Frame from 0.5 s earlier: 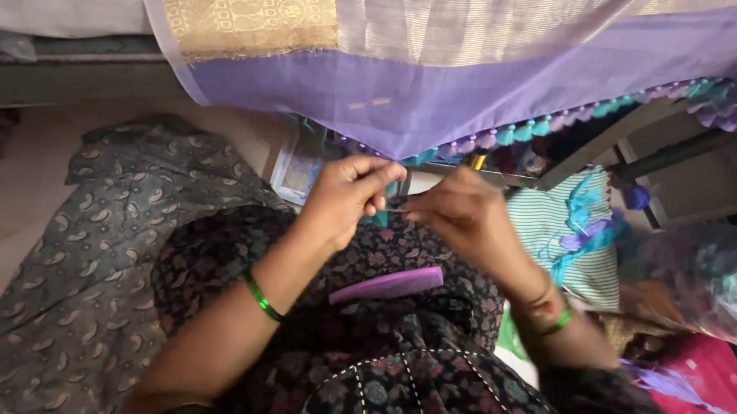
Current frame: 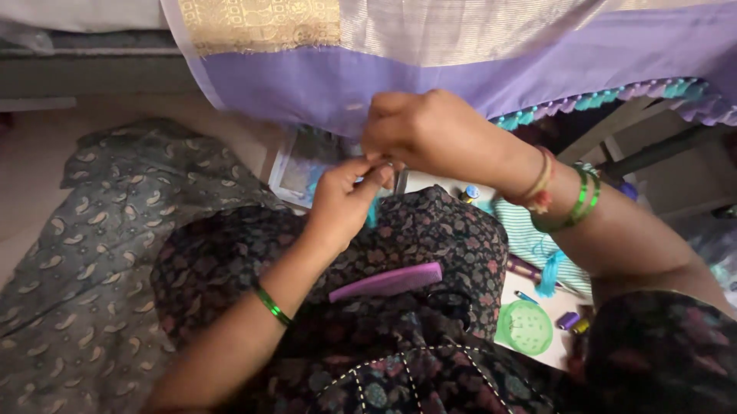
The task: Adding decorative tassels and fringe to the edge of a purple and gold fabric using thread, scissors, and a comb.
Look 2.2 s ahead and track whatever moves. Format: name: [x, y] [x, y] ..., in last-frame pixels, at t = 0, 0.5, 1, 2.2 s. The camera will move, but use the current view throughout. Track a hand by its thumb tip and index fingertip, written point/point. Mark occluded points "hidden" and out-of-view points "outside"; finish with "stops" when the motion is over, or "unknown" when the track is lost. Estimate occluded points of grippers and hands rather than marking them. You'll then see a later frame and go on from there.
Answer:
teal thread tassel: [373, 209] [368, 183] [372, 203] [352, 186]
left hand: [393, 174]/[398, 171] [385, 171]/[379, 169] stops
right hand: [385, 165]/[374, 151] [381, 139]/[374, 116] [427, 194]/[409, 188] [414, 186]/[398, 179]

